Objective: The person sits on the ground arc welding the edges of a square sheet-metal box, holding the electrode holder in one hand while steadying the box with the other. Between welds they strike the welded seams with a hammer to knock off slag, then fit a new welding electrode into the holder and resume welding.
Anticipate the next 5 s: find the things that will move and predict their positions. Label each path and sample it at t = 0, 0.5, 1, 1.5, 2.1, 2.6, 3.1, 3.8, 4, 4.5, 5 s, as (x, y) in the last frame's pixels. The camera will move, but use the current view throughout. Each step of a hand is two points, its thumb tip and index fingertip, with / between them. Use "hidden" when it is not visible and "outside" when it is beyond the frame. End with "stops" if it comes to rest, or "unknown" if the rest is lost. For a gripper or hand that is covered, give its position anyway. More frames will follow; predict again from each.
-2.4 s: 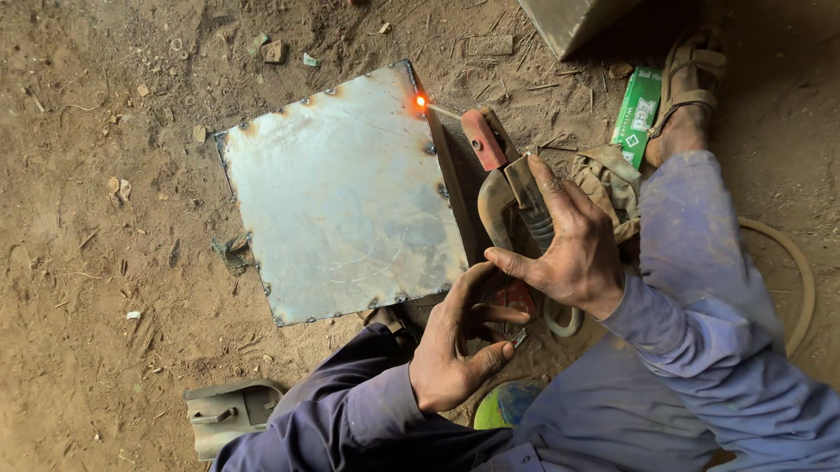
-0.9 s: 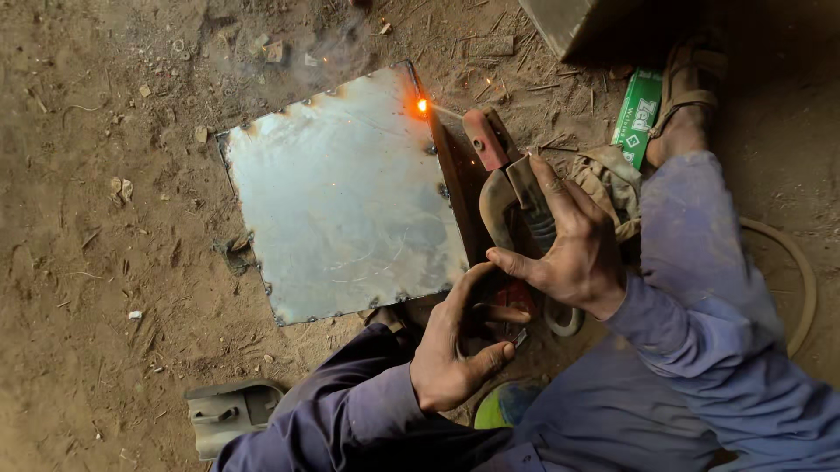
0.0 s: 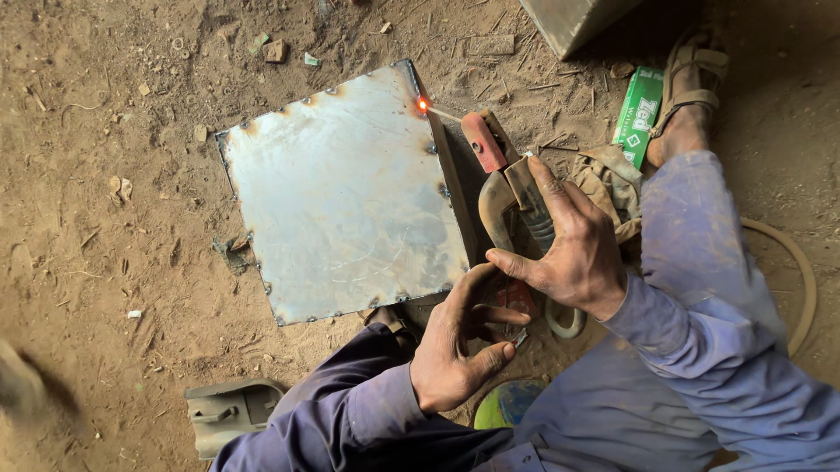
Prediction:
left hand: (509, 350)/(501, 262) (516, 349)/(491, 261) (514, 348)/(500, 261) (510, 351)/(503, 264) (508, 351)/(501, 265) (513, 349)/(494, 264) (509, 354)/(504, 269) (507, 353)/(504, 267) (508, 353)/(502, 265) (508, 354)/(502, 267) (520, 334)/(475, 251)
right hand: (490, 259)/(538, 153) (491, 258)/(535, 154) (491, 258)/(536, 147) (492, 260)/(538, 153) (492, 261)/(536, 155) (491, 260)/(536, 155) (493, 259)/(539, 153) (494, 264)/(539, 156) (495, 263)/(539, 157) (492, 264)/(538, 155) (494, 263)/(515, 172)

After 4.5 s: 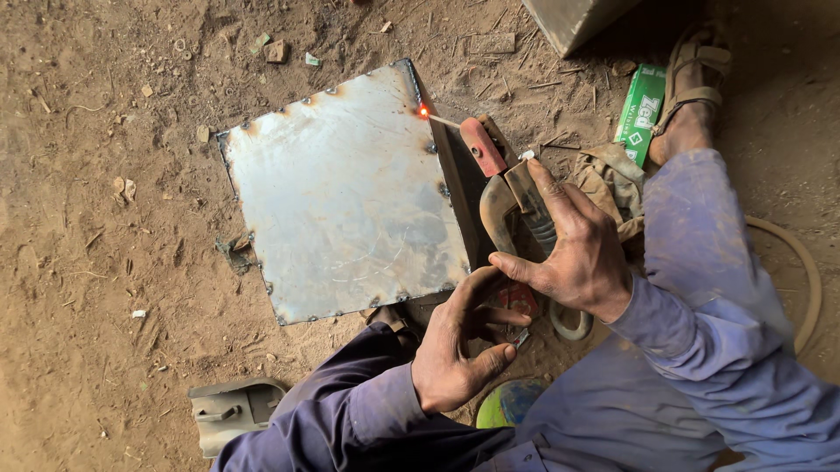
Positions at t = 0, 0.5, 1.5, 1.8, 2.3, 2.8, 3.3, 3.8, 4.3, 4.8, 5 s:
red-jawed welding electrode holder: (514, 181) (518, 182) (552, 180) (559, 176) (578, 150) (585, 149) (581, 132) (612, 156) stops
hammer with cylindrical head: hidden hidden hidden hidden hidden hidden hidden hidden (591, 396) (640, 403) (702, 403)
left hand: (509, 353)/(504, 266) (521, 333)/(476, 250) (477, 359)/(493, 320) (472, 358)/(487, 321) (451, 391)/(471, 343) (434, 379)/(458, 335) (443, 356)/(459, 309) (401, 356)/(430, 330) (394, 360)/(428, 342) (434, 388)/(466, 333) (467, 384)/(500, 331)
right hand: (493, 263)/(538, 154) (495, 262)/(516, 171) (513, 193)/(589, 155) (524, 191)/(575, 147) (549, 148)/(575, 120) (581, 147)/(610, 131) (545, 117)/(572, 95) (595, 275)/(619, 233) (592, 392)/(602, 410) (618, 382)/(634, 413) (669, 371)/(689, 409)

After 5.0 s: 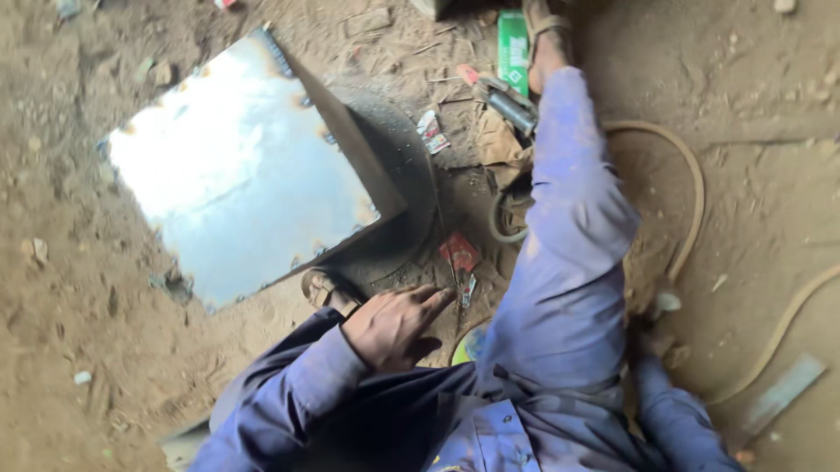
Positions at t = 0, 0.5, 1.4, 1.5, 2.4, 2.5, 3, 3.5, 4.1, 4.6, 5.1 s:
hammer with cylindrical head: (656, 315) (778, 60) (392, 85) (387, 73) (385, 83) (388, 75) (404, 94) (409, 111) (462, 115) (471, 118) (481, 112)
left hand: (432, 348)/(450, 290) (298, 143)/(260, 117) (296, 164)/(260, 147) (294, 160)/(256, 142) (286, 160)/(239, 148) (283, 160)/(236, 148) (280, 154)/(233, 144) (283, 148)/(235, 140) (285, 149)/(239, 141) (281, 144)/(235, 140) (279, 149)/(233, 144)
right hand: (623, 296)/(647, 323) (779, 46)/(770, 49) (381, 89)/(390, 86) (383, 99)/(389, 91) (383, 110)/(392, 106) (385, 102)/(392, 99) (401, 124)/(413, 123) (405, 129)/(409, 122) (449, 138)/(465, 150) (457, 140)/(469, 152) (461, 141)/(477, 150)

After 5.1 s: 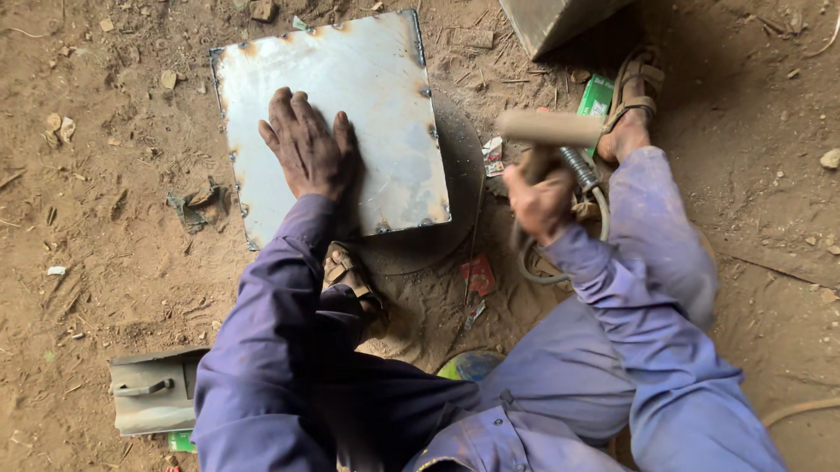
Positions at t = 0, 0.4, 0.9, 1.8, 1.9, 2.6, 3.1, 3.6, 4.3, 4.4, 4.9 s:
hammer with cylindrical head: (541, 153) (495, 165) (496, 145) (486, 205) (500, 188) (584, 242) (594, 269) (596, 276) (488, 327) (472, 260) (466, 274)
right hand: (512, 172)/(524, 186) (489, 173)/(495, 178) (483, 161)/(491, 170) (477, 211)/(486, 208) (490, 201)/(501, 210) (535, 246)/(543, 237) (553, 267)/(563, 273) (546, 279)/(568, 266) (474, 302)/(481, 293) (475, 268)/(483, 261) (465, 291)/(475, 275)

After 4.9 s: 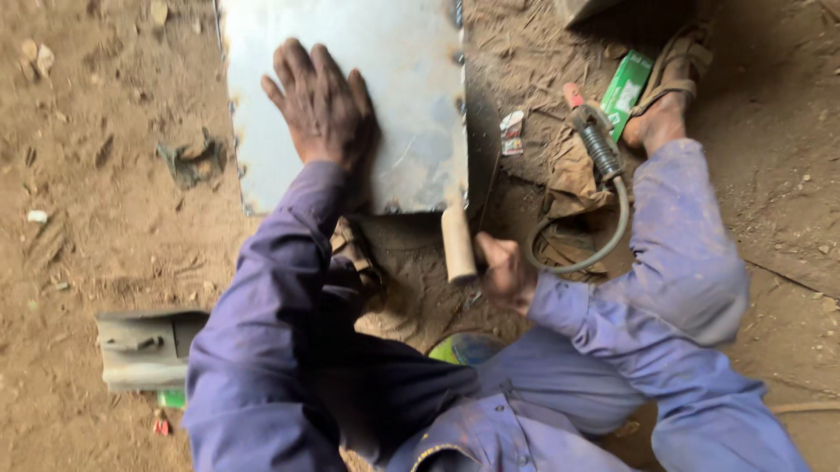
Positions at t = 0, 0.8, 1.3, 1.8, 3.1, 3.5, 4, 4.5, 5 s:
red-jawed welding electrode holder: (593, 132) (593, 132) (585, 126) (590, 133) (557, 113) (548, 108) stops
hammer with cylindrical head: (470, 253) (478, 288) stops
left hand: (353, 73)/(313, 51) (330, 86)/(294, 71) (327, 92)/(293, 78) (343, 87)/(308, 70) (305, 106)/(284, 81) stops
right hand: (466, 269)/(477, 253) (474, 259)/(473, 243) (568, 104)/(594, 102) (558, 112)/(557, 128) (487, 212)/(545, 121) (480, 211)/(537, 118) stops

